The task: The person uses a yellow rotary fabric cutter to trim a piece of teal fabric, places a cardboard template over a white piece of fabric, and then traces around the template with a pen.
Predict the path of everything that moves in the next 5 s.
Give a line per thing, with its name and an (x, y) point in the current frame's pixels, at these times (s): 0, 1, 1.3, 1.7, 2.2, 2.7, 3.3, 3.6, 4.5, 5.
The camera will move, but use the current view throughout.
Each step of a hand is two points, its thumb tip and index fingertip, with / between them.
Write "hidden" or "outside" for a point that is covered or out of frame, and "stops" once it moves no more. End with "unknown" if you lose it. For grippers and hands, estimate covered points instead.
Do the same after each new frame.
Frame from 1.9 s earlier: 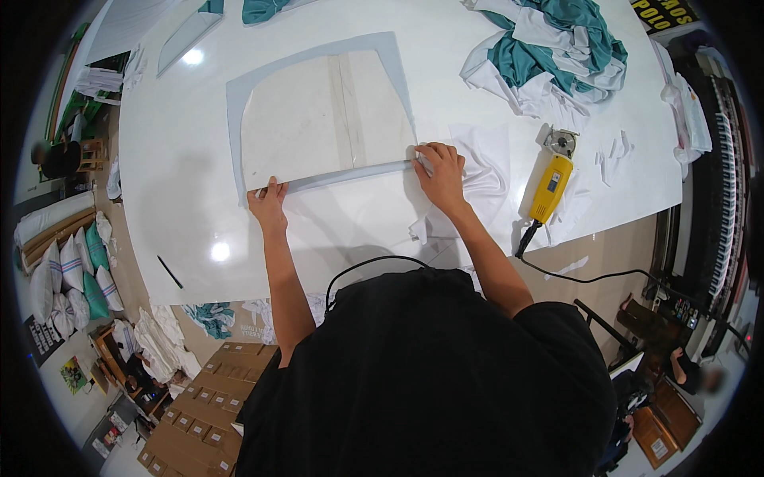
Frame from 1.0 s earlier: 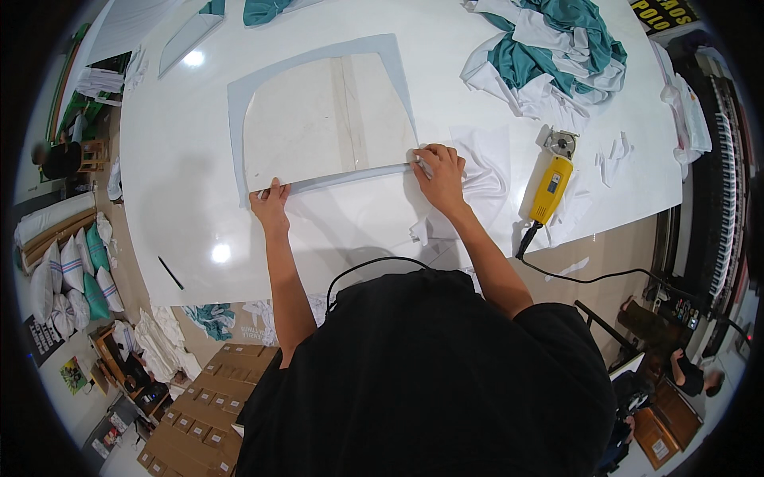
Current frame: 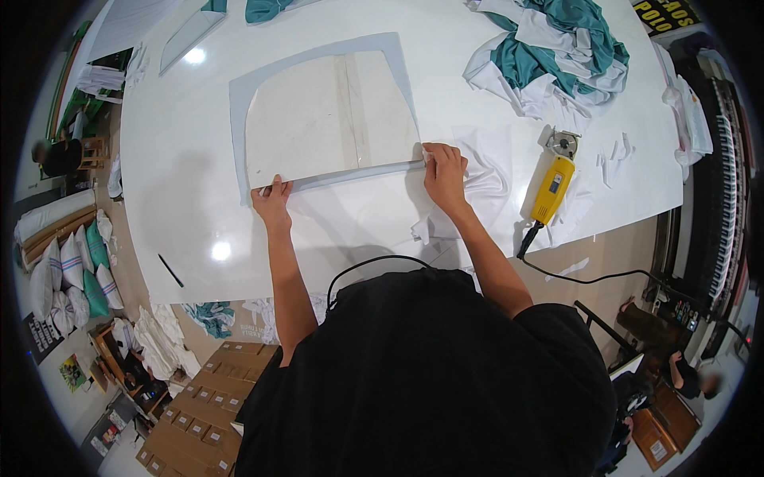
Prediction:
left hand: (277, 176)/(268, 184) (278, 175)/(267, 182) (277, 176)/(269, 182) (269, 180)/(258, 186) (265, 183)/(262, 188) (267, 186)/(259, 189) (335, 161)/(280, 163) (339, 161)/(281, 161) unknown
right hand: (433, 158)/(425, 147) (433, 169)/(415, 151) stops

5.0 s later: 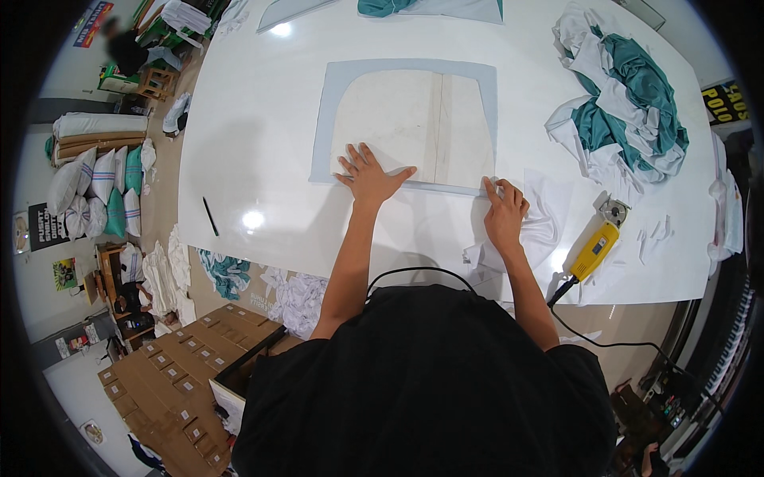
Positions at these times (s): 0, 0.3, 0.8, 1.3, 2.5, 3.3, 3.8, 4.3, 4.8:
right hand: (497, 207)/(488, 180) (497, 207)/(487, 181) (501, 209)/(497, 181) (502, 214)/(498, 192) (471, 171)/(479, 146) (414, 134)/(422, 102) (416, 134)/(422, 102) unknown

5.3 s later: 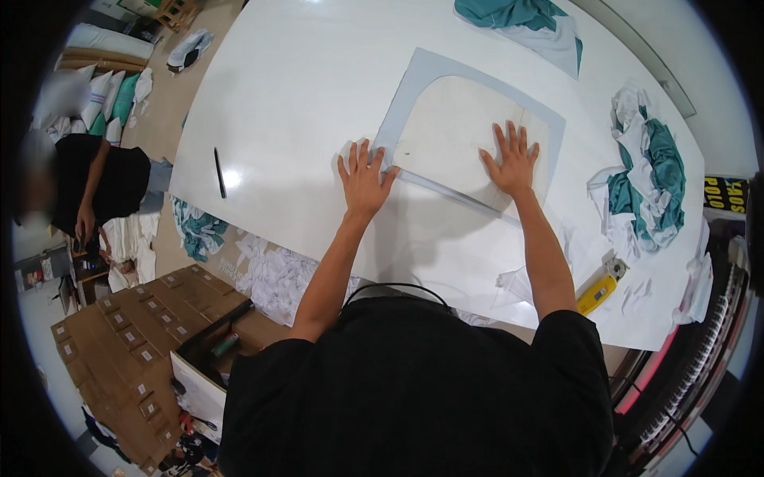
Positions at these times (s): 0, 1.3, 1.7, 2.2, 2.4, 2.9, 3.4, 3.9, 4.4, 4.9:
cream cardboard template: hidden (470, 136) (471, 139) (474, 144) (477, 144) stops
left hand: (396, 170)/(381, 151) (434, 150)/(444, 115) (426, 164)/(450, 124) (422, 170)/(452, 124) (425, 175)/(453, 124) unknown

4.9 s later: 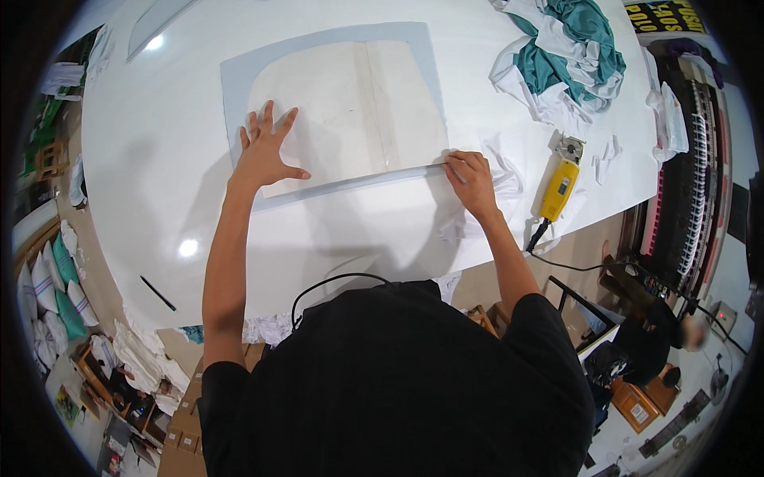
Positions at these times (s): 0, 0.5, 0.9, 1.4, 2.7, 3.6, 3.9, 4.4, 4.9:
right hand: (448, 169)/(448, 160) (449, 170)/(449, 157) (449, 170)/(449, 159) (452, 168)/(449, 155) (457, 175)/(446, 155) (399, 175)/(390, 149) (397, 178)/(390, 150) (397, 178)/(390, 150) (408, 169)/(398, 144)

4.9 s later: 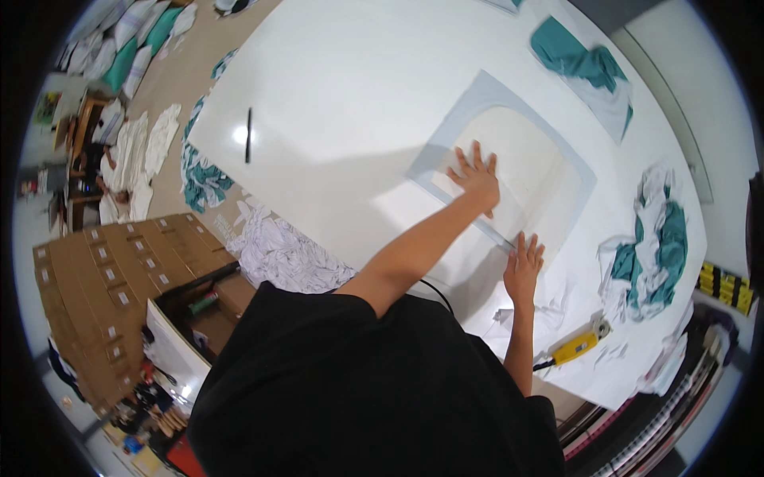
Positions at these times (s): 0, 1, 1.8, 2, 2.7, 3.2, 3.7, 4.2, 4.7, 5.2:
cream cardboard template: (507, 176) (520, 176) hidden hidden hidden (530, 189) (527, 191) (519, 180) (516, 177) (514, 177)
dark green pen: (248, 136) (257, 133) (454, 148) (449, 149) (447, 152) (464, 145) (470, 145) (477, 132) (490, 121) (486, 121)
left hand: (487, 217)/(491, 154) (524, 184)/(512, 155) unknown
right hand: (513, 255)/(522, 234) (269, 127)/(258, 128) (453, 156)/(456, 154) (448, 160)/(451, 156) (445, 160)/(450, 158) (462, 152)/(464, 148) (468, 152)/(467, 149) (475, 140)/(474, 136) (484, 128)/(485, 124) (482, 129)/(480, 125)

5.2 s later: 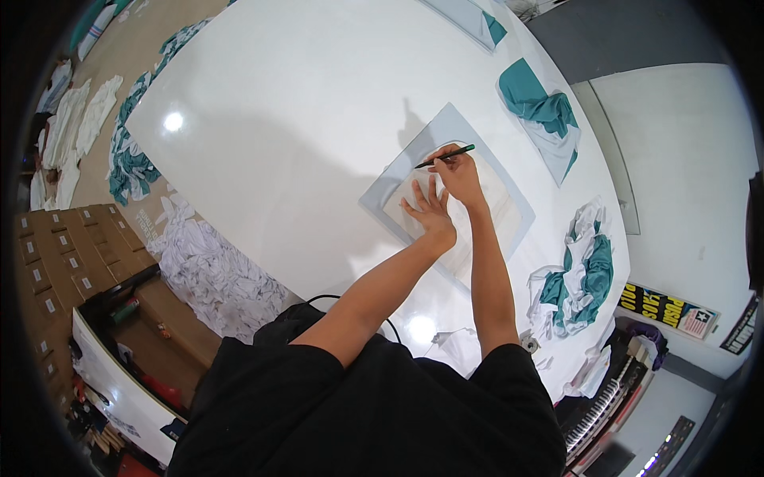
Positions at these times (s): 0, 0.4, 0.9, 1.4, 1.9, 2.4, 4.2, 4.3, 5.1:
dark green pen: (445, 156) (439, 159) (449, 151) (452, 147) (462, 143) (472, 142) (464, 174) (464, 174) (495, 159)
left hand: (432, 230)/(440, 188) (434, 230)/(437, 192) (433, 227)/(441, 189) (433, 226)/(440, 189) (433, 226)/(441, 189) (431, 228)/(441, 190) (430, 196)/(436, 172) (430, 191)/(438, 166) (447, 213)/(456, 167)
right hand: (438, 161)/(437, 158) (433, 165)/(430, 161) (442, 157)/(440, 153) (446, 152)/(444, 147) (454, 145)/(454, 142) (464, 144)/(464, 140) (456, 174)/(462, 161) (456, 173)/(462, 160) (486, 152)/(483, 150)

